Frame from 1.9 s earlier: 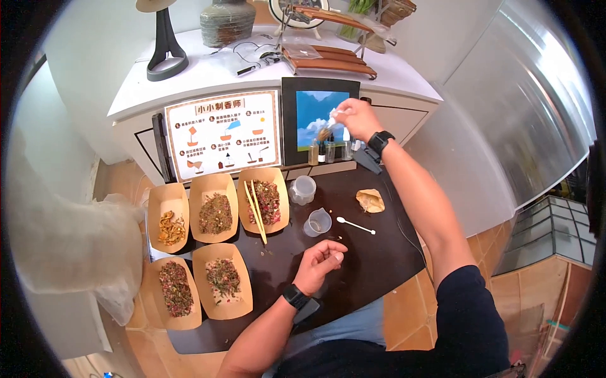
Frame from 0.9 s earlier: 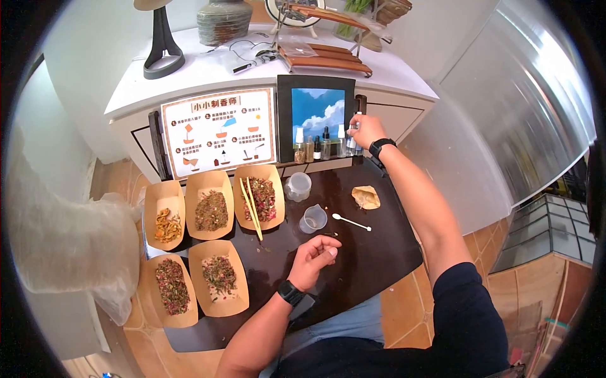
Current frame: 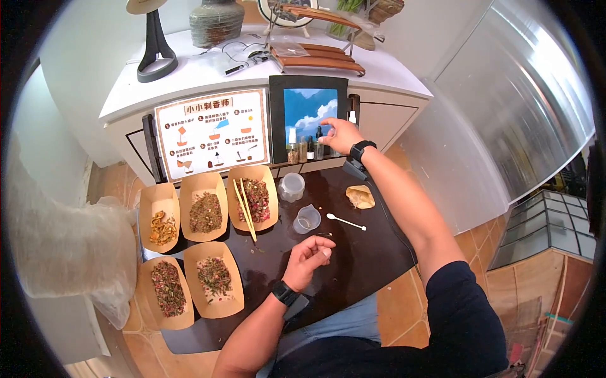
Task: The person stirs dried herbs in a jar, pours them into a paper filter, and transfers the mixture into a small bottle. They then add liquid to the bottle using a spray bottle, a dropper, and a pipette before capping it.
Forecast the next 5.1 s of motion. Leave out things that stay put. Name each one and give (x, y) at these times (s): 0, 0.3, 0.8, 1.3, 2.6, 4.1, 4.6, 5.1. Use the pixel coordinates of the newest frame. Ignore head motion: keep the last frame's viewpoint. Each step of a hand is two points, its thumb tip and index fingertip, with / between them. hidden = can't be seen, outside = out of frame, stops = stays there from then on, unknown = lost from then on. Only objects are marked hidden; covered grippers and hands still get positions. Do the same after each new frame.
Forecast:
right hand: (321, 141)/(323, 125) (317, 139)/(319, 126) (327, 133)/(328, 122) (308, 147)/(306, 136) (298, 156)/(314, 149) (321, 152)/(310, 133) (333, 146)/(321, 131) (323, 147)/(313, 132)

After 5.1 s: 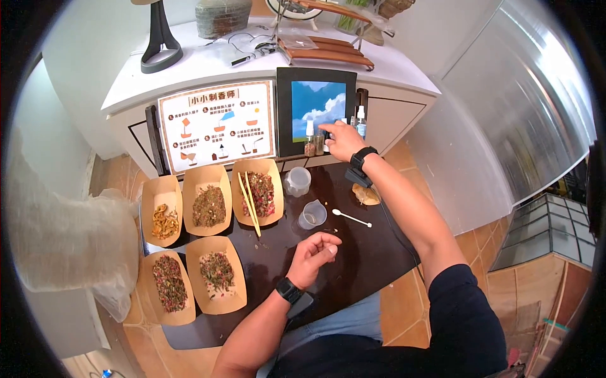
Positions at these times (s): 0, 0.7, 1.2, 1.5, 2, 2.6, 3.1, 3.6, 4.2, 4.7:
open clear bottle with brown residue: (319, 145) (320, 146) (328, 145) (340, 189) (337, 253) (317, 244) (312, 239) (310, 236) (320, 240) (311, 242)
clear plastic pipette: hidden hidden hidden hidden hidden (341, 247) (333, 261) stops
left hand: (334, 247)/(339, 243) (333, 246)/(339, 243) (335, 247)/(339, 243) (335, 244)/(340, 235) (336, 250)/(345, 246) (295, 240)/(321, 231) (283, 228)/(304, 238) (289, 231)/(304, 232) (305, 236)/(319, 237) (313, 236)/(321, 232)
right hand: (330, 142)/(320, 126) (325, 141)/(324, 130) (330, 141)/(332, 135) (359, 184)/(359, 176) (368, 227)/(375, 231) (323, 277)/(323, 259) (364, 221)/(361, 211) (368, 221)/(362, 215) (358, 223)/(353, 220) (344, 228)/(341, 225)

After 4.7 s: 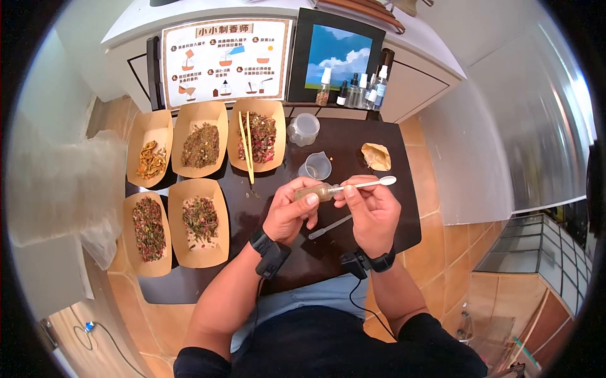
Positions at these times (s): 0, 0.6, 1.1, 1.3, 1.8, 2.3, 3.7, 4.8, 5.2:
open clear bottle with brown residue: (314, 194) (291, 171) (309, 174) (316, 179) (314, 179) (304, 170) (313, 214) (328, 211) (334, 213)
white double-ended plastic spoon: (358, 186) (336, 162) (344, 167) (350, 168) (344, 172) (335, 167) (350, 208) (373, 207) (375, 215)
left hand: (314, 191)/(323, 189) (291, 174)/(291, 156) (310, 183)/(305, 162) (316, 193)/(311, 169) (320, 190)/(307, 167) (301, 176)/(297, 156) (330, 229)/(312, 196) (324, 222)/(317, 192) (335, 224)/(328, 186)
right hand: (352, 187)/(348, 183) (348, 161)/(343, 154) (365, 164)/(349, 160) (362, 169)/(360, 162) (369, 164)/(358, 164) (352, 173)/(346, 166) (352, 213)/(341, 210) (377, 208)/(370, 203) (384, 219)/(374, 212)

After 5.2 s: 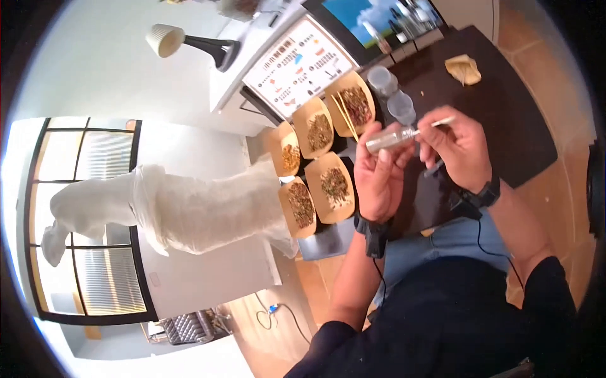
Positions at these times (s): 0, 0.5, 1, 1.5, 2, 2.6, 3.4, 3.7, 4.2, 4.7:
open clear bottle with brown residue: (390, 141) (395, 136) (378, 141) (372, 138) (371, 121) (358, 86) (367, 98) (367, 97) (373, 97) (372, 98)
white double-ended plastic spoon: (424, 129) (429, 122) (414, 123) (400, 118) (399, 94) (377, 65) (381, 83) (383, 84) (383, 84) (381, 89)
left hand: (389, 150)/(380, 120) (388, 147)/(382, 121) (369, 153)/(362, 126) (364, 152)/(361, 127) (364, 134)/(356, 109) (348, 98)/(343, 77) (355, 112)/(355, 92) (355, 111)/(354, 93) (361, 110)/(360, 94) (362, 111)/(359, 94)
right hand: (430, 129)/(425, 126) (434, 121)/(431, 115) (420, 121)/(415, 112) (406, 110)/(401, 104) (409, 82)/(400, 83) (382, 52)/(375, 56) (385, 77)/(384, 76) (390, 75)/(385, 78) (389, 77)/(387, 77) (388, 81)/(386, 81)

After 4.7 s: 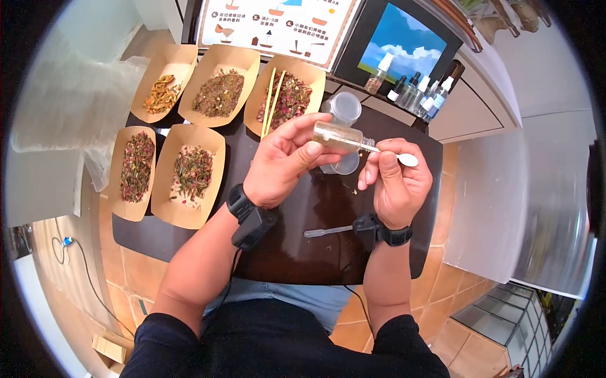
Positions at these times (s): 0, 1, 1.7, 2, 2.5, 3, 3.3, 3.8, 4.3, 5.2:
open clear bottle with brown residue: (342, 137) (342, 137) (341, 137) (340, 136) (337, 133) (332, 129) (327, 123) (323, 120) (332, 128) (343, 140)
white double-ended plastic spoon: (370, 148) (371, 148) (373, 145) (385, 145) (399, 145) (404, 144) (409, 146) (395, 153) (406, 144) (370, 146)
left hand: (319, 141)/(327, 113) (318, 142)/(324, 113) (319, 142)/(325, 113) (318, 140)/(327, 114) (316, 137)/(322, 111) (311, 132)/(318, 107) (306, 128)/(313, 103) (300, 125)/(310, 101) (311, 133)/(318, 107) (321, 144)/(328, 117)
right hand: (391, 155)/(382, 147) (391, 154)/(383, 145) (400, 150)/(391, 142) (411, 149)/(402, 143) (426, 148)/(414, 142) (433, 149)/(421, 143) (437, 150)/(427, 144) (414, 147)/(409, 148) (436, 151)/(426, 145) (391, 154)/(384, 145)

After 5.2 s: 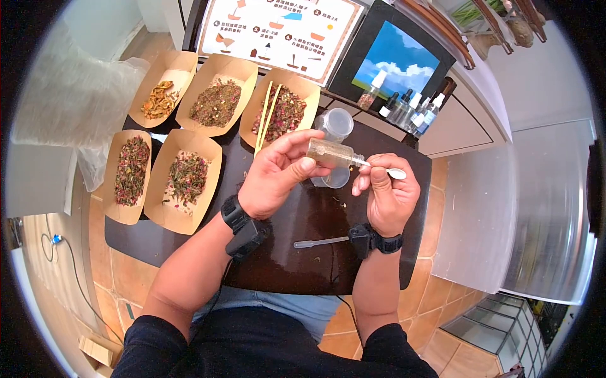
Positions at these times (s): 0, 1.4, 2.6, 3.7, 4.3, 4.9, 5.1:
open clear bottle with brown residue: (334, 155) (334, 153) (333, 152) (330, 150) (329, 148) (327, 146) (326, 143)
white double-ended plastic spoon: (361, 162) (360, 160) (363, 160) (373, 161) (387, 161) (395, 161) (399, 162)
left hand: (314, 159)/(321, 133) (312, 159)/(319, 131) (312, 157)/(318, 128) (309, 155)/(316, 127) (309, 154)/(317, 127) (306, 151)/(313, 126) (305, 150)/(312, 124)
right hand: (380, 170)/(374, 161) (382, 168)/(374, 158) (386, 166)/(379, 158) (396, 166)/(388, 159) (412, 166)/(404, 161) (420, 167)/(413, 161) (425, 168)/(416, 163)

